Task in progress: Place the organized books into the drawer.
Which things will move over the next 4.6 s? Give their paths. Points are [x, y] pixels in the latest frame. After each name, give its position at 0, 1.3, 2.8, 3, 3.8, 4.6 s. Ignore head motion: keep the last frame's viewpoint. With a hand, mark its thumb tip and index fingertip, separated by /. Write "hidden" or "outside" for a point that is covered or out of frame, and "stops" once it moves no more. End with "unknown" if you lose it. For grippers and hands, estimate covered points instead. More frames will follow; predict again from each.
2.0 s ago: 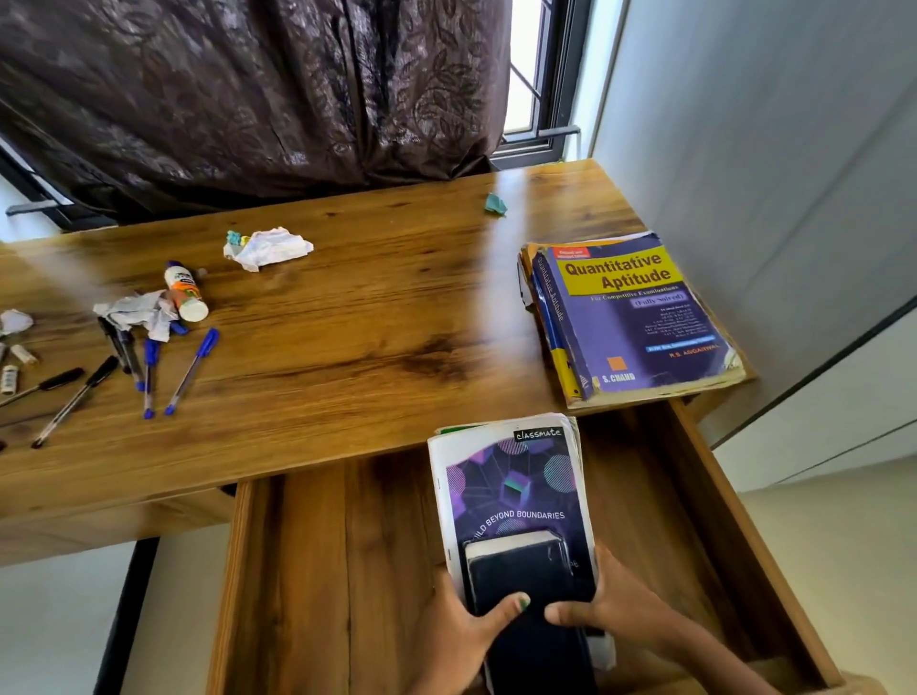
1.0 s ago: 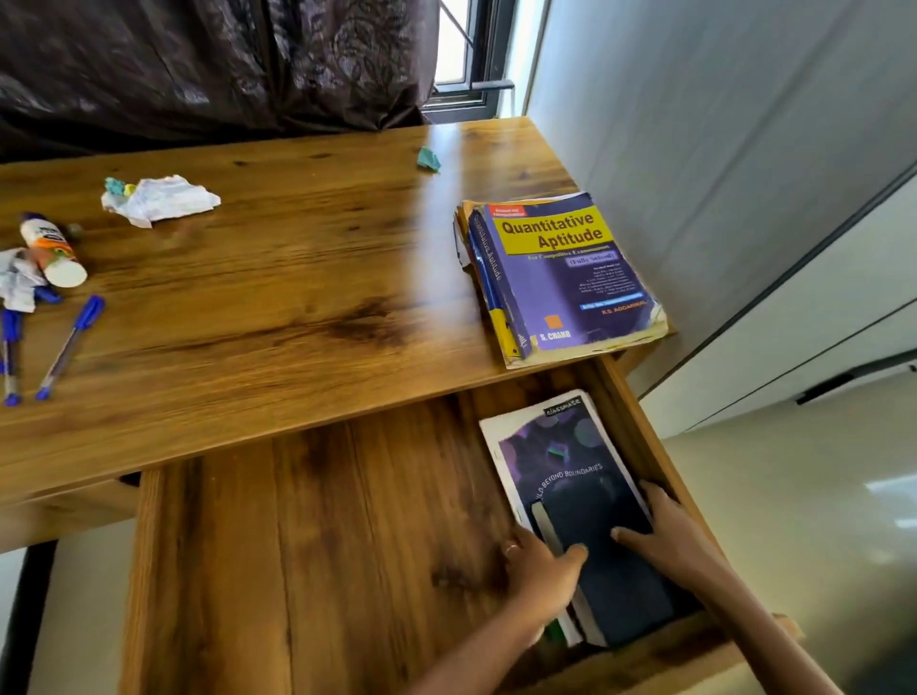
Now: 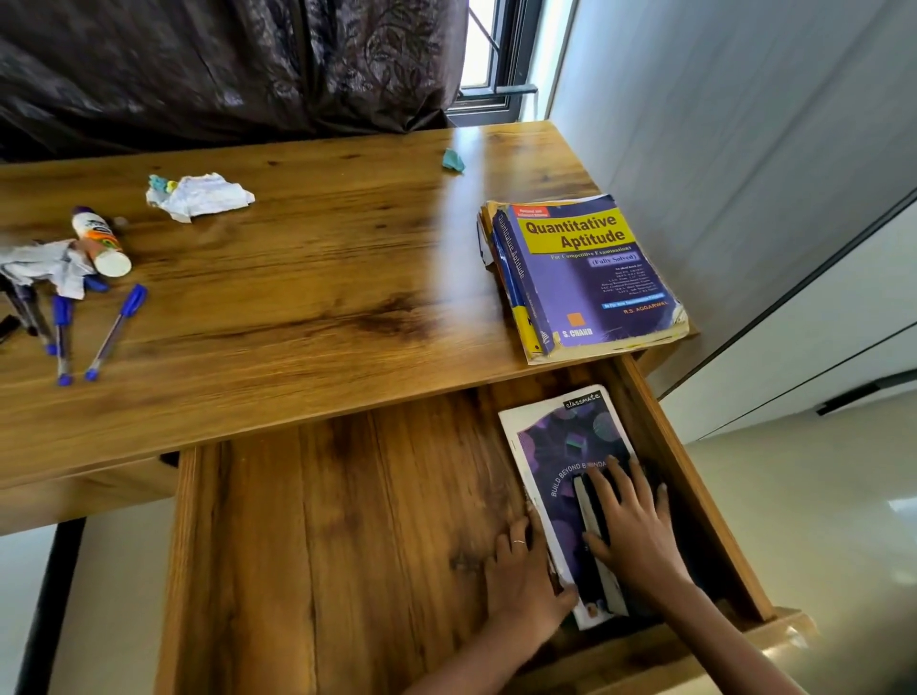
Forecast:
stack of textbooks (Quantitative Aptitude): [582, 277] [586, 276] hidden hidden [425, 462] [440, 541]
left hand: [577, 584]/[539, 503] [567, 388]/[528, 350] unknown
right hand: [582, 530]/[593, 466] [586, 313]/[592, 323] unknown

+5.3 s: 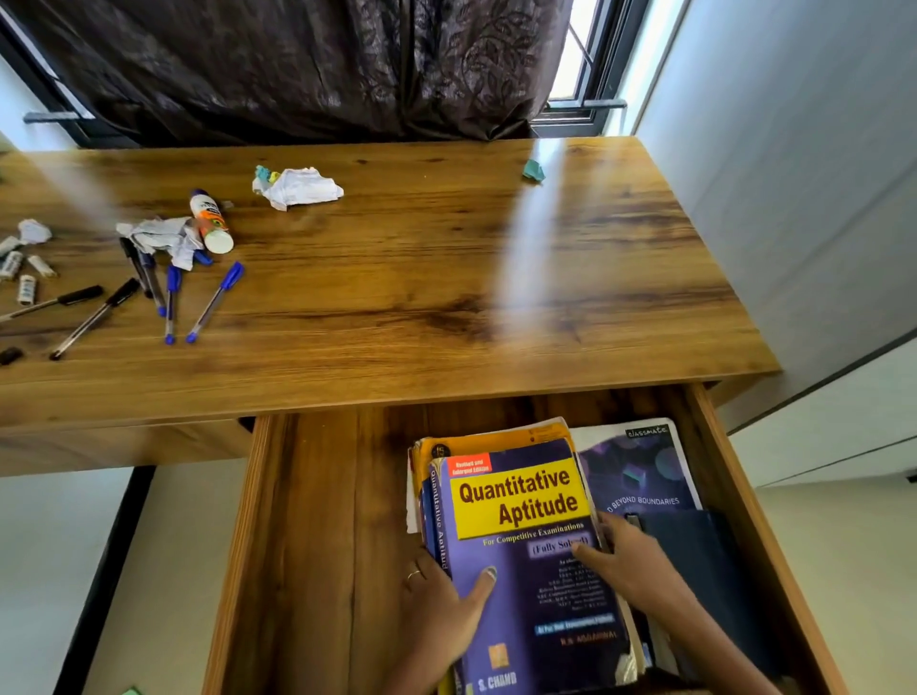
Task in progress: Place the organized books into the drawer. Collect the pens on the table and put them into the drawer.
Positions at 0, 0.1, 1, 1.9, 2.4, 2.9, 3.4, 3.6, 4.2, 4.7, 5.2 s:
stack of textbooks (Quantitative Aptitude): [523, 562] [521, 562] [491, 548] [504, 507] [504, 507] [504, 507] [504, 507] [504, 507] [504, 507] hidden hidden
blue ballpoint pen: [215, 301] [215, 301] [215, 301] [215, 301] [215, 301] [215, 301] [215, 301] [215, 301] [215, 301] [225, 280] [104, 309]
left hand: [487, 562]/[421, 542] [482, 564]/[414, 532] [458, 576]/[415, 530] [502, 635]/[447, 555] [467, 613]/[419, 537] [248, 568]/[234, 502] [98, 531]/[99, 463] [84, 512]/[93, 447] [70, 357]/[78, 308] [122, 299]/[132, 270] [109, 272]/[143, 279]
right hand: [574, 541]/[576, 535] [581, 519]/[584, 507] [511, 566]/[550, 501] [526, 571]/[543, 510] [484, 599]/[495, 542] [272, 553]/[323, 505] [230, 529]/[285, 485] [230, 530]/[279, 491] [162, 331]/[174, 325] [217, 301]/[221, 256] [115, 282]/[96, 244]

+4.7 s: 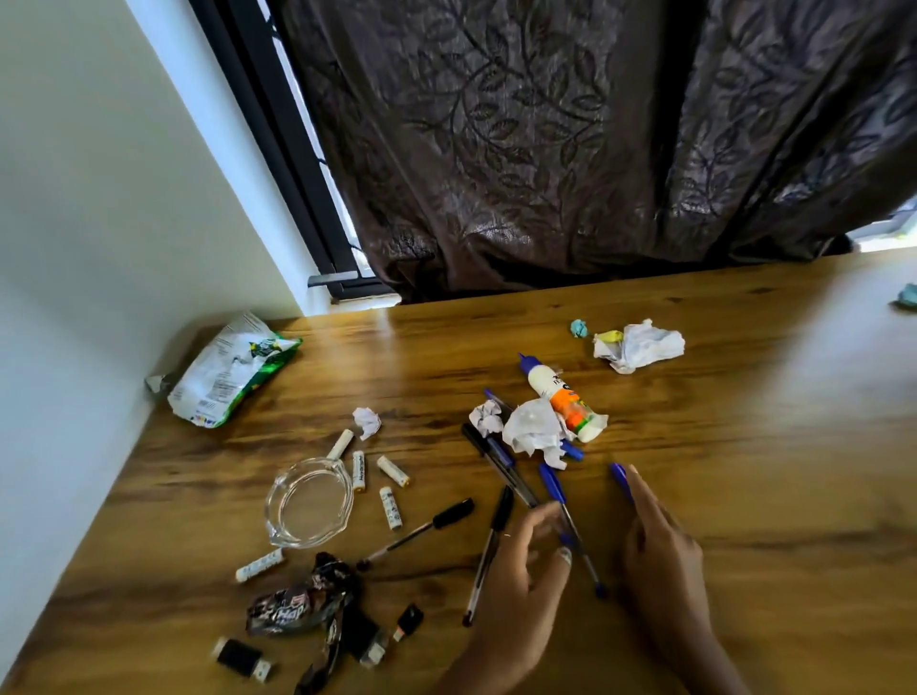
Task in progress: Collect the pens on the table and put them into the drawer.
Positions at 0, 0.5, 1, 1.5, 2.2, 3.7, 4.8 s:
blue ballpoint pen: [625, 487] [528, 554] [489, 560] [496, 550] [496, 554] [467, 541] [438, 559]
blue ballpoint pen: [570, 527] [570, 527] [575, 514] [505, 544] [503, 549] [474, 533] [446, 552]
pen with translucent blue cap: [524, 487] [524, 487] [524, 487] [524, 487] [515, 495] [471, 515] [447, 534]
blue ballpoint pen: [559, 441] [559, 441] [559, 441] [559, 441] [559, 441] [610, 478] [603, 492]
black ballpoint pen: [487, 555] [487, 555] [487, 555] [487, 555] [487, 555] [487, 555] [501, 504]
left hand: [568, 549]/[567, 503] [538, 507]/[561, 506] [504, 525]/[523, 504] [503, 511]/[529, 496] [504, 519]/[526, 508] [479, 500]/[491, 481] [452, 515]/[469, 500]
right hand: [637, 525]/[634, 462] [549, 520]/[531, 474] [587, 581]/[575, 527] [537, 527]/[523, 511] [559, 555]/[558, 518] [647, 513]/[646, 497] [494, 520]/[495, 516]

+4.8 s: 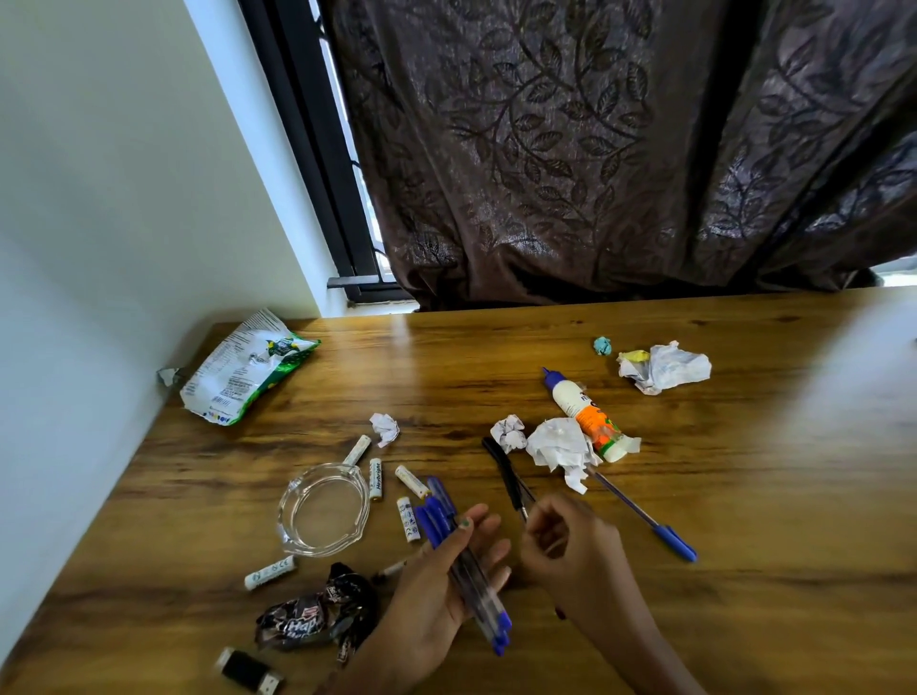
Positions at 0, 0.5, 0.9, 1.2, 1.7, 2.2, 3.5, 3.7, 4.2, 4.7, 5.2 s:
blue ballpoint pen: [458, 577] [444, 572] [440, 577] [422, 576] [410, 567] [452, 578] [505, 658] outside outside outside outside
blue ballpoint pen: [468, 570] [454, 563] [448, 569] [429, 567] [417, 560] [462, 570] [516, 650] [543, 691] outside outside outside
pen with translucent blue cap: [468, 552] [452, 547] [446, 553] [426, 551] [415, 543] [466, 552] [523, 646] outside outside outside hidden
blue ballpoint pen: [643, 514] [643, 514] [643, 514] [643, 514] [643, 514] [643, 514] [662, 555] [690, 606] outside outside hidden
black ballpoint pen: [527, 523] [461, 543] [456, 549] [436, 550] [427, 540] [478, 555] [532, 638] [561, 677] outside outside outside
black ballpoint pen: [509, 470] [519, 483] [459, 503] [436, 532] [428, 521] [484, 538] [555, 649] outside outside hidden hidden
black ballpoint pen: [394, 570] [394, 570] [421, 555] [440, 545] [469, 528] [508, 530] [550, 614] [579, 650] outside outside outside
left hand: [476, 532]/[493, 516] [466, 528]/[474, 506] [451, 523]/[470, 514] [439, 527]/[447, 508] [435, 523]/[436, 500] [491, 540]/[499, 522] [562, 625]/[554, 597] [594, 668]/[585, 632] outside outside outside
right hand: [521, 540]/[524, 536] [527, 501]/[524, 470] [476, 529]/[471, 512] [455, 523]/[448, 519] [506, 520]/[498, 506] [510, 473]/[501, 458] [653, 567]/[651, 552] [640, 593]/[654, 581] outside outside outside

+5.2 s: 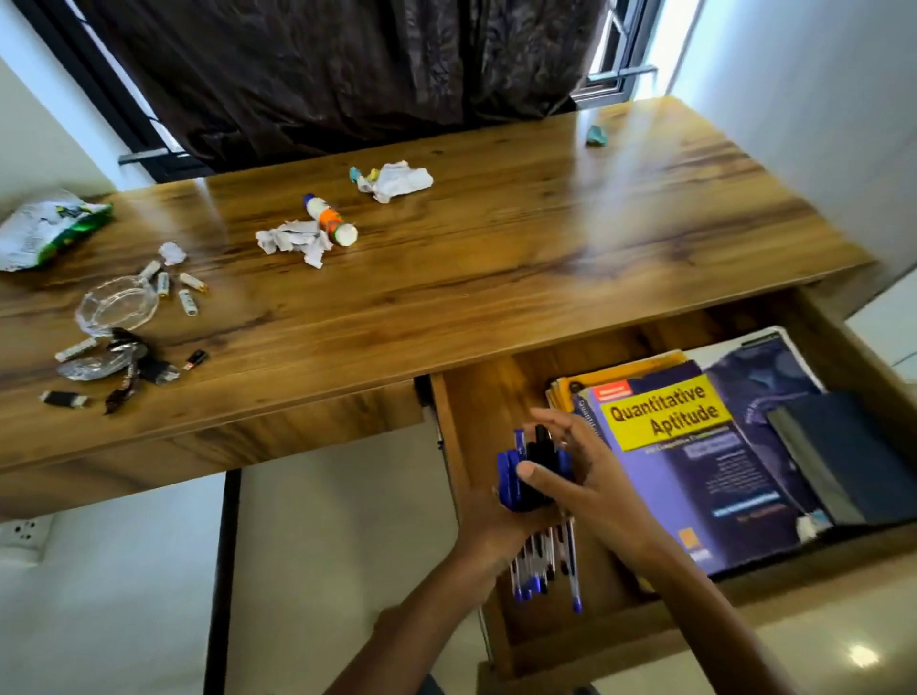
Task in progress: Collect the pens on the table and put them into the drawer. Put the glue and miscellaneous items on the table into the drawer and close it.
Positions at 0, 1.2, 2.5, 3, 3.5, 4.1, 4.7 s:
blue ballpoint pen: [513, 530] [518, 549] [496, 544] hidden hidden [504, 574] [504, 574]
blue ballpoint pen: [523, 530] [528, 545] [513, 537] hidden hidden [518, 567] [518, 567]
pen with translucent blue cap: [532, 516] hidden hidden hidden hidden [530, 567] [530, 567]
blue ballpoint pen: [570, 527] [549, 537] [553, 536] hidden hidden [553, 541] [553, 541]
black ballpoint pen: [542, 519] hidden hidden hidden hidden [540, 562] [540, 562]
black ballpoint pen: [550, 509] hidden hidden hidden hidden [548, 559] [548, 559]
black ballpoint pen: [559, 513] hidden hidden hidden hidden [555, 557] [555, 557]
left hand: [569, 503]/[550, 464] [542, 541]/[515, 516] [587, 581]/[535, 510] [520, 532]/[519, 485] [528, 522]/[526, 472] [470, 512]/[442, 465] [328, 437]/[318, 383]
right hand: [525, 465]/[528, 411] [528, 509]/[518, 509] [551, 539]/[542, 490] [540, 499]/[523, 487] [547, 513]/[527, 474] [530, 474]/[517, 437] [393, 432]/[389, 395]

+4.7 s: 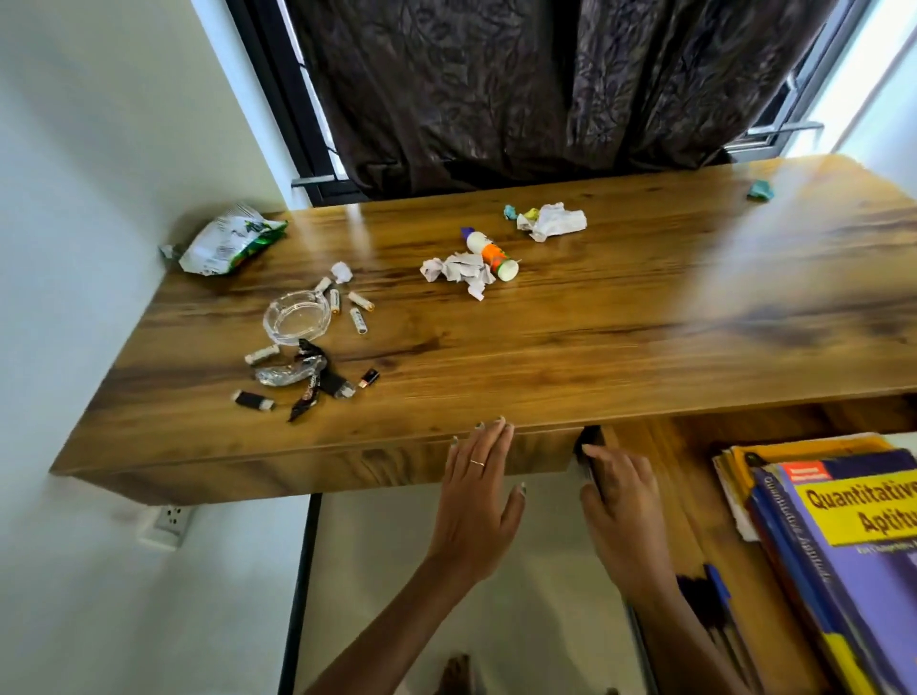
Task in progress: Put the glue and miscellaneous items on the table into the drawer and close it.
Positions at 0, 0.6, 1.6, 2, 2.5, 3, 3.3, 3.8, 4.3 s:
white and orange glue bottle: [490, 254] [490, 254] [517, 235] [561, 270] [656, 466] [789, 611] [787, 639] [835, 663] [843, 667]
wooden drawer: [795, 552] [795, 552] [795, 552] [795, 552] [795, 552] [795, 552] [795, 552] [795, 552] [782, 526]
left hand: [518, 481]/[510, 423] [470, 387]/[460, 351] [483, 352]/[475, 316] [482, 364]/[474, 335] [482, 426]/[468, 385] [564, 524]/[519, 471] [740, 673]/[679, 577] outside/[858, 670] outside/[833, 657]
right hand: [588, 487]/[585, 446] [495, 331]/[493, 308] [507, 230]/[519, 228] [549, 265]/[562, 257] [637, 461]/[658, 444] [764, 596]/[789, 595] [784, 628]/[791, 606] outside/[826, 656] outside

